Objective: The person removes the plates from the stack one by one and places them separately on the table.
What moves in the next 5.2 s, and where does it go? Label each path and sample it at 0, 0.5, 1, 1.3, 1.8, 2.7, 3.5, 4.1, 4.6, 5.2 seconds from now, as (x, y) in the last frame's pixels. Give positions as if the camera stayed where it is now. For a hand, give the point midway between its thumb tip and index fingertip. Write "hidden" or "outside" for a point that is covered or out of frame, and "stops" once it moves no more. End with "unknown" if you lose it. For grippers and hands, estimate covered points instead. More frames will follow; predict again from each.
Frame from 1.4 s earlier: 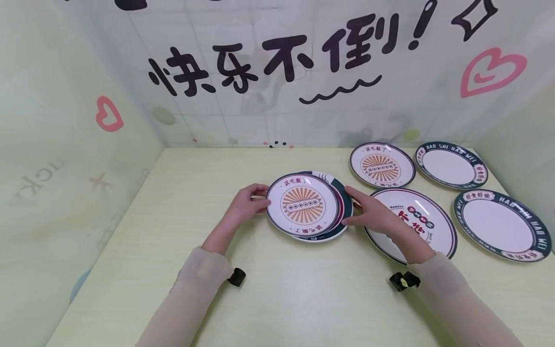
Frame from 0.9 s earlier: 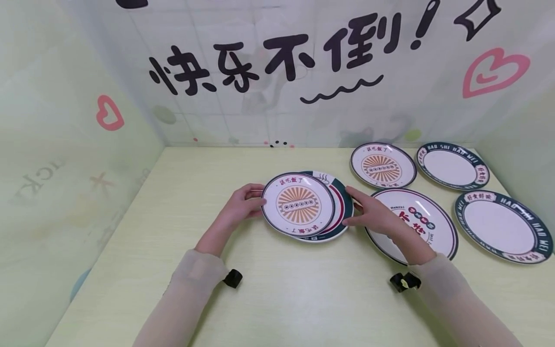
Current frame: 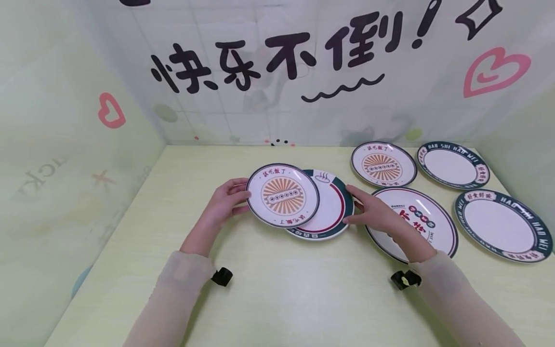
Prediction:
small orange sunburst plate: (283, 196) (264, 167) (256, 158) (256, 160) (260, 164) (265, 164) stops
left hand: (242, 186) (224, 172) (221, 169) (223, 169) (228, 170) (228, 173) (234, 177) (243, 180) (250, 183) (256, 186)

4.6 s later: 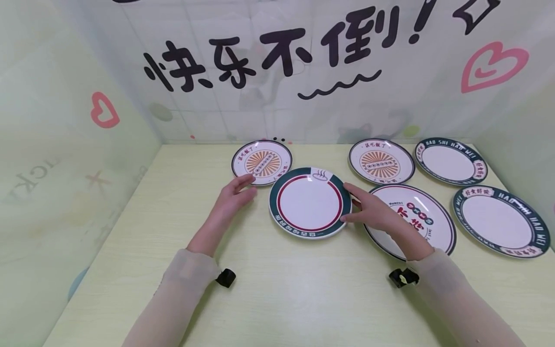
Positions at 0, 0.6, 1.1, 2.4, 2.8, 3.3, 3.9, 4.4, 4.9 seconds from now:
green-rimmed plate with red ring: (310, 202) (310, 202) (310, 202) (310, 202) (310, 202) (310, 202) (307, 201) (303, 201) (299, 200)
left hand: (246, 182) (252, 185) (257, 188) (266, 196) (267, 197) (266, 198) (263, 195) (259, 194) (256, 192)

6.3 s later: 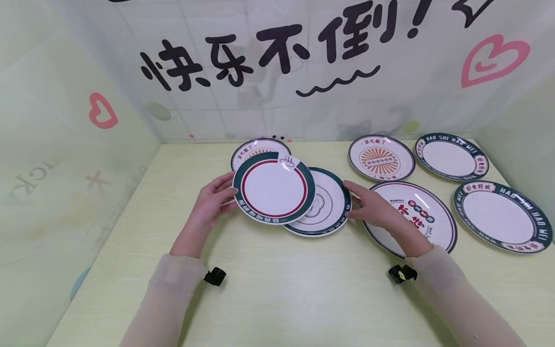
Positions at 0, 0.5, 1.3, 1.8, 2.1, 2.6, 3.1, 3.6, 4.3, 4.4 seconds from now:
green-rimmed plate with red ring: (274, 188) (253, 173) (227, 167) (215, 167) (206, 168) (196, 167) (192, 168) (194, 167) stops
left hand: (229, 180) (209, 173) (184, 172) (173, 174) (168, 178) (161, 180) (160, 183) (166, 184) (169, 180) (172, 179)

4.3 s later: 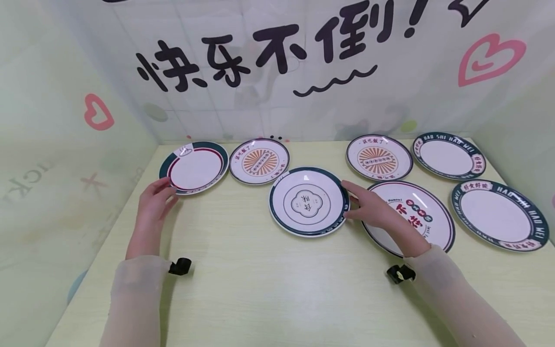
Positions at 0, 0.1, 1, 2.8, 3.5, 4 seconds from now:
left hand: (166, 181) (169, 180) (192, 175) (230, 187) (248, 192) (257, 197)

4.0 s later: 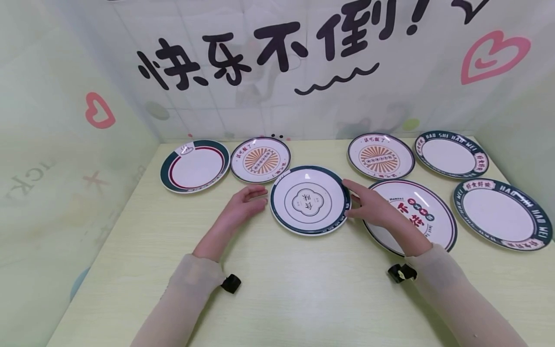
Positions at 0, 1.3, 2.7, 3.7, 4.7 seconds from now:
white plate with flower outline: (308, 200) (307, 201) (306, 201) (302, 201) (279, 199)
left hand: (258, 195) (267, 195) (266, 195) (263, 192) (239, 188)

